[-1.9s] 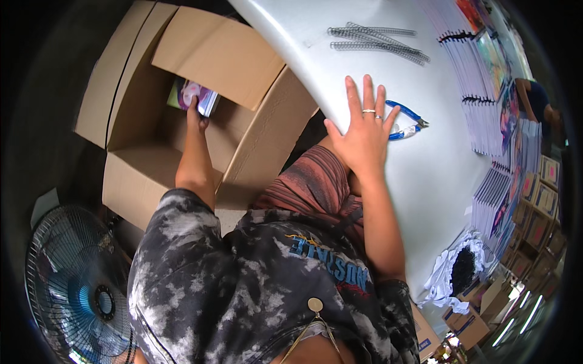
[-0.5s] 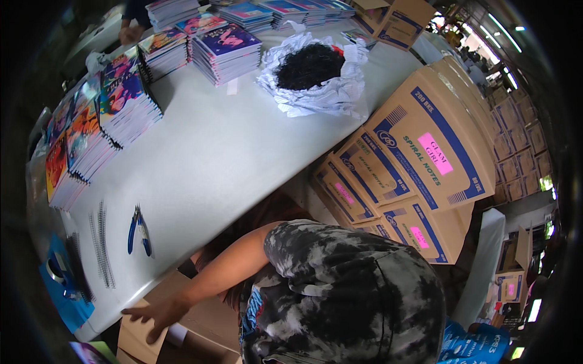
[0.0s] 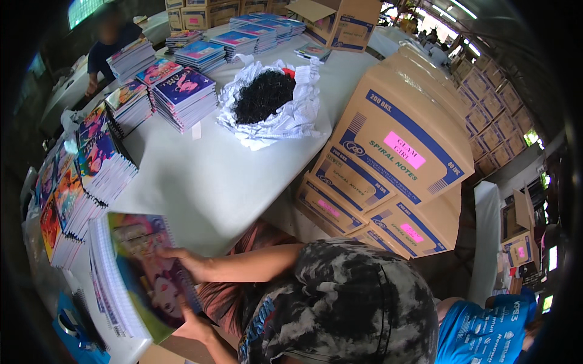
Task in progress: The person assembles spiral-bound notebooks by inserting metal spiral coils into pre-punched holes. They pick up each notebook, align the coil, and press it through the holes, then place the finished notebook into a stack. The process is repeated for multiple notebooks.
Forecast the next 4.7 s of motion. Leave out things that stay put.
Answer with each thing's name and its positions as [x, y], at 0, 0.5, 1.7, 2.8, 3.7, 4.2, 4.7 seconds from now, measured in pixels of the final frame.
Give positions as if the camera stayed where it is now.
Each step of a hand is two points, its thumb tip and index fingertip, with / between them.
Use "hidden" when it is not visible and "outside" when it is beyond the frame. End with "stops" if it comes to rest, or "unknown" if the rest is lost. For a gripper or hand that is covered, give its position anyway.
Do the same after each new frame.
thick stack of unbound notebooks: [141, 273] [185, 211] [132, 215] stops
smaller stack of unbound notebooks: hidden hidden outside outside [110, 224] [106, 226] [103, 225]
left hand: [177, 296]/[156, 297] [180, 279]/[167, 276] outside outside [86, 228]/[92, 233] [84, 231]/[79, 243] [121, 238]/[107, 220]
right hand: [159, 247]/[147, 258] [205, 199]/[189, 206] [155, 304]/[135, 274] [159, 314]/[136, 284] unknown

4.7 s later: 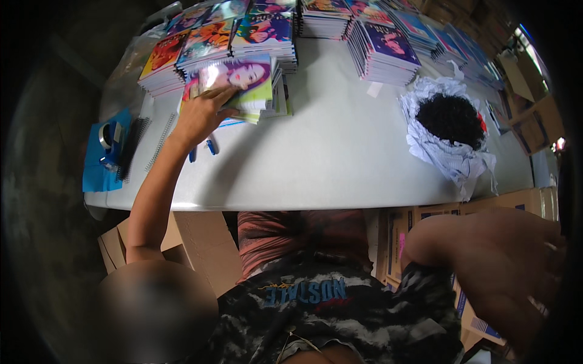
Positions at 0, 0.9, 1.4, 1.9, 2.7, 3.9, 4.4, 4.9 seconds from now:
smaller stack of unbound notebooks: [230, 88] [239, 96] stops
single notebook with girl cover and blue-pink back: hidden [230, 58] [223, 59] [230, 64] [225, 71] [225, 71] [222, 68] [224, 74]
left hand: [235, 112]/[235, 86] [222, 76]/[222, 59] [225, 88]/[226, 68] [241, 86]/[231, 70] [245, 97]/[237, 85] [249, 97]/[243, 84] [250, 95]/[245, 82] [246, 102]/[242, 94]

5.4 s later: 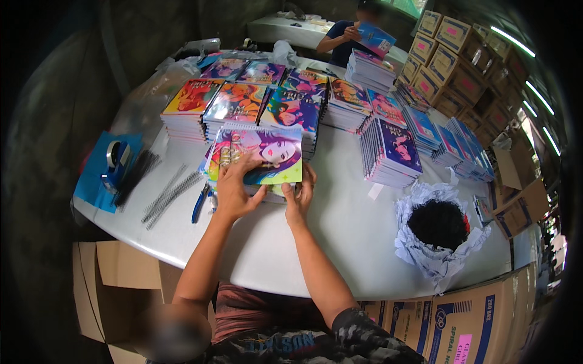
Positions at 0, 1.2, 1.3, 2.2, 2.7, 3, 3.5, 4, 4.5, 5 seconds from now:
left hand: [263, 185]/[257, 167] [268, 185]/[265, 169] [267, 185]/[264, 168] [273, 184]/[269, 169] [273, 186]/[268, 170] [273, 186]/[267, 170] [267, 188]/[263, 171] [266, 184]/[263, 167] [260, 178]/[257, 162] [256, 174]/[253, 159]
right hand: [282, 184]/[300, 162] [281, 180]/[292, 168] [282, 181]/[297, 166] [308, 175]/[301, 162] [305, 180]/[302, 166] [303, 181]/[302, 167] [297, 186]/[302, 171] [287, 182]/[298, 164] [281, 180]/[293, 163] [280, 179]/[291, 161]

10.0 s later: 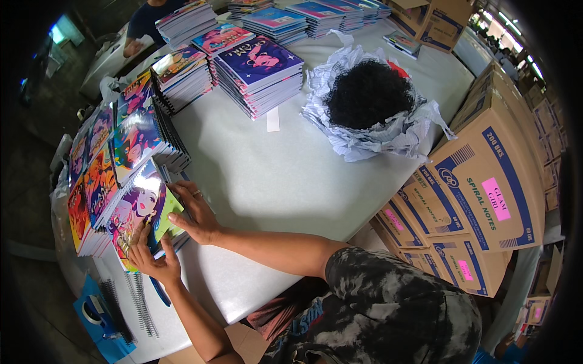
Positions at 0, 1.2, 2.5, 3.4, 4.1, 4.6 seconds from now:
single notebook with girl cover and blue-pink back: [141, 213] [142, 213] [135, 213] [126, 181] [129, 179] [125, 185]
left hand: [163, 233]/[147, 226] [163, 233]/[147, 226] [151, 226]/[134, 220] [136, 225]/[119, 224] [139, 225]/[119, 219] [136, 228]/[118, 225]

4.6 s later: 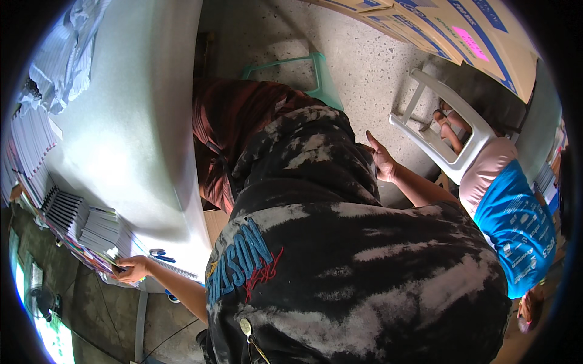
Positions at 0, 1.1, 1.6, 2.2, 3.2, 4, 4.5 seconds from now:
single notebook with girl cover and blue-pink back: [91, 257] [91, 253] [91, 253] [91, 255] [106, 253] [126, 247] [146, 223]
left hand: [115, 261]/[114, 266] [114, 260]/[113, 265] [114, 261]/[113, 264] [114, 260]/[113, 265] [121, 249]/[116, 252] [157, 271]/[147, 274] [164, 230]/[154, 233]
right hand: [370, 131]/[347, 149] [369, 129]/[347, 150] [368, 130]/[346, 149] [368, 129]/[345, 150] [199, 225]/[184, 224] [121, 237]/[114, 236] [144, 216]/[135, 212]

